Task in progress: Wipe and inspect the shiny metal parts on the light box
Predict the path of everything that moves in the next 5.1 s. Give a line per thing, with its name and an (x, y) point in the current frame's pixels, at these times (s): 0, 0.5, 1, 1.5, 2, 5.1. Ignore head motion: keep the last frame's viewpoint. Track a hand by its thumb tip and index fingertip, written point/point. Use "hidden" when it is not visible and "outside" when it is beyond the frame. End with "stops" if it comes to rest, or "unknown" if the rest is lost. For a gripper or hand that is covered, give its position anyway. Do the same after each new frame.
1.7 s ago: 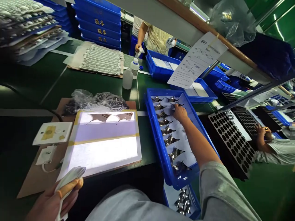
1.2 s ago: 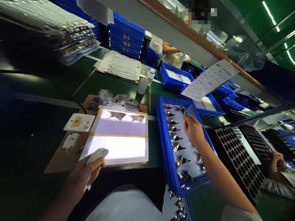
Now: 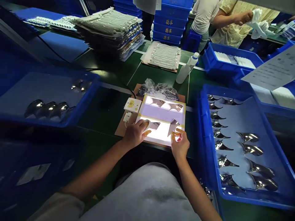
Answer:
white wiping cloth: (145, 123) (147, 123) (148, 116) (151, 116) (139, 122) hidden
shiny curved metal part: (153, 125) (153, 125) (154, 119) (159, 124) (159, 124) hidden
shiny curved metal part: (173, 127) (172, 129) (162, 133) (156, 134) (156, 132) (241, 118)
left hand: (146, 131)/(147, 126) (143, 130)/(148, 123) (144, 124)/(147, 119) (152, 123)/(150, 121) (142, 126)/(142, 121) unknown
right hand: (173, 133)/(177, 131) (178, 127)/(179, 121) (168, 131)/(170, 130) (163, 131)/(165, 129) (162, 127)/(163, 130) (179, 138)/(178, 134)

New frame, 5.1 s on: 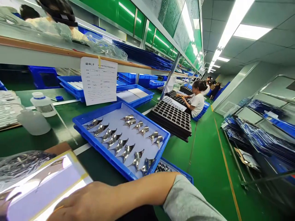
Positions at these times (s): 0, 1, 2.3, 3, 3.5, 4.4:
shiny curved metal part: (94, 123) hidden outside outside outside outside

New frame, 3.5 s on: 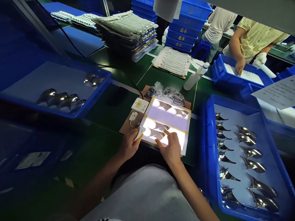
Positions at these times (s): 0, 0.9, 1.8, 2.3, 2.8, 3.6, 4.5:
white wiping cloth: (140, 133) (169, 147) (173, 156) (171, 153) (164, 145) (166, 146) (150, 137)
shiny curved metal part: (156, 135) (184, 154) (188, 162) (188, 163) (185, 160) (182, 155) (173, 141)
left hand: (139, 137)/(143, 135) (163, 146)/(167, 149) (164, 153)/(169, 154) (161, 149)/(166, 153) (156, 145)/(161, 147) (160, 148)/(161, 148) (140, 140)/(149, 138)
right hand: (159, 139)/(164, 132) (184, 143)/(183, 158) (178, 144)/(174, 152) (178, 144)/(173, 152) (179, 144)/(175, 155) (178, 141)/(177, 151) (170, 141)/(165, 142)

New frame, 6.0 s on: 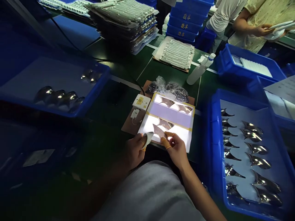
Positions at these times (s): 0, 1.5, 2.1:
white wiping cloth: (147, 139) (169, 145) (167, 151)
shiny curved metal part: (159, 131) (180, 153) (178, 153)
left hand: (142, 145)/(152, 137) (162, 146)/(166, 144) (160, 153)/(165, 151)
right hand: (163, 138)/(164, 135) (182, 146)/(172, 154) (178, 147)/(167, 151)

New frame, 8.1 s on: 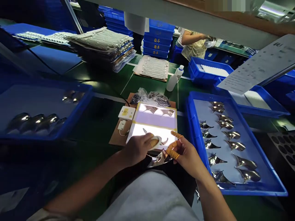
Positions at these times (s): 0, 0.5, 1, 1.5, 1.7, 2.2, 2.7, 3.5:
white wiping cloth: (155, 142) (140, 133) (136, 137) (127, 134) (135, 129) (150, 123) (126, 136) (145, 136)
shiny curved metal part: (154, 136) (148, 131) (145, 130) (145, 130) (145, 130) (155, 128) (154, 128) (154, 130)
shiny curved metal part: (158, 160) (157, 148) (149, 140) (146, 139) (149, 142) (152, 138) (151, 138) (152, 140)
left hand: (149, 143)/(154, 143) (146, 140)/(145, 132) (144, 139)/(141, 140) (134, 136)/(131, 133) (137, 134)/(137, 126) (146, 130)/(149, 126) (129, 139)/(130, 137) (144, 144)/(148, 135)
right hand: (166, 150)/(168, 136) (163, 137)/(163, 136) (156, 135)/(158, 132) (152, 137)/(155, 133) (154, 140)/(157, 136) (157, 139)/(160, 136) (157, 135)/(160, 133) (158, 131)/(160, 127)

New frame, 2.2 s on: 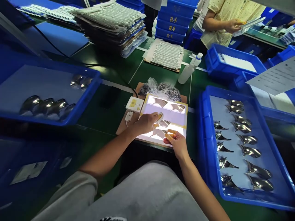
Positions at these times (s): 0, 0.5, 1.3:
white wiping cloth: (159, 117) (133, 129) (152, 130)
left hand: (154, 124)/(157, 120) (136, 132)/(137, 129) (150, 138)/(156, 129)
right hand: (165, 134)/(167, 131) (165, 131)/(167, 128) (166, 126)/(168, 122)

